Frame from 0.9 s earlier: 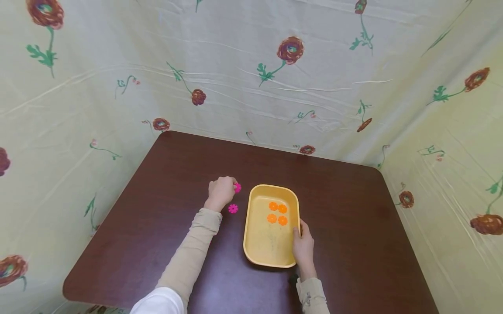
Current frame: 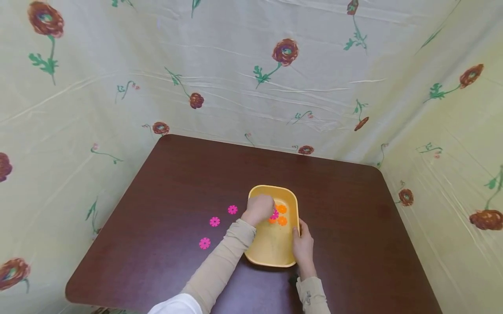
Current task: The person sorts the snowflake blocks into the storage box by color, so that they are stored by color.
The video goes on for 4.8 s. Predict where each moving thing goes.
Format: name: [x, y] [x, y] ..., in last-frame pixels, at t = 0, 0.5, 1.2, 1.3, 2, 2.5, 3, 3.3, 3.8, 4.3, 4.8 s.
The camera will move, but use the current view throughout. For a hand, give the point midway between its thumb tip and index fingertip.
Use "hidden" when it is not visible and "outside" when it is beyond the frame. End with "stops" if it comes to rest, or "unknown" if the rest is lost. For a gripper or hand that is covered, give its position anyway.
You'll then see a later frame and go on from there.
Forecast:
pink snowflake block: [274, 215] [286, 229] [282, 233] stops
left hand: [263, 210] [275, 222] [274, 226] [274, 226] [274, 226] [275, 220] [266, 202] [246, 190] [233, 200] [230, 207] [229, 208]

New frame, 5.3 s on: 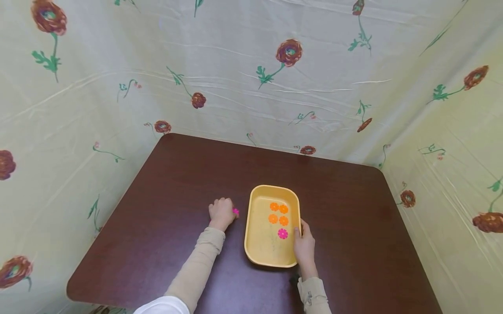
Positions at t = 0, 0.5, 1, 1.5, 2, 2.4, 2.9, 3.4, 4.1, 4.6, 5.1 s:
pink snowflake block: [236, 212] [235, 211] [236, 200] [250, 196] [266, 209] [274, 224] [273, 232] stops
left hand: [228, 213] [228, 211] [228, 195] [242, 191] [258, 204] [266, 217] [267, 224] [265, 222] [267, 215] [264, 208] [244, 200]

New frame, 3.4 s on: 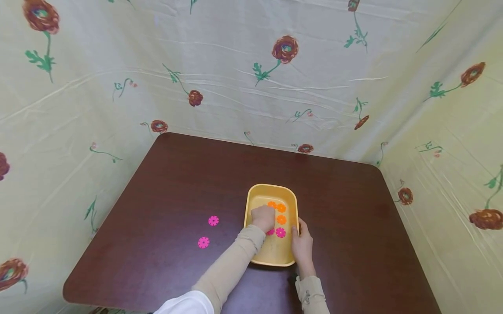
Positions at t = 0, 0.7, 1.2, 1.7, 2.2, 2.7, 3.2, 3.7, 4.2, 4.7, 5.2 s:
pink snowflake block: [213, 221] [213, 221] [213, 221] [213, 221] [214, 220] [214, 220] [215, 219] [215, 218] [221, 211] [247, 206] [274, 216]
left hand: [263, 221] [264, 214] [261, 207] [241, 199] [222, 206] [211, 210] [209, 219] [208, 218] [214, 208] [241, 203] [267, 214]

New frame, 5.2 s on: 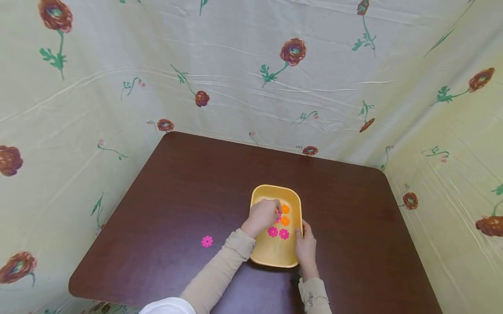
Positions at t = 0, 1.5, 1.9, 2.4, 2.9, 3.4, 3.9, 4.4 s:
pink snowflake block: [278, 216] hidden hidden [284, 248] stops
left hand: [271, 214] [280, 240] [280, 240] [277, 235] [262, 214] [228, 212] [212, 225] [205, 233]

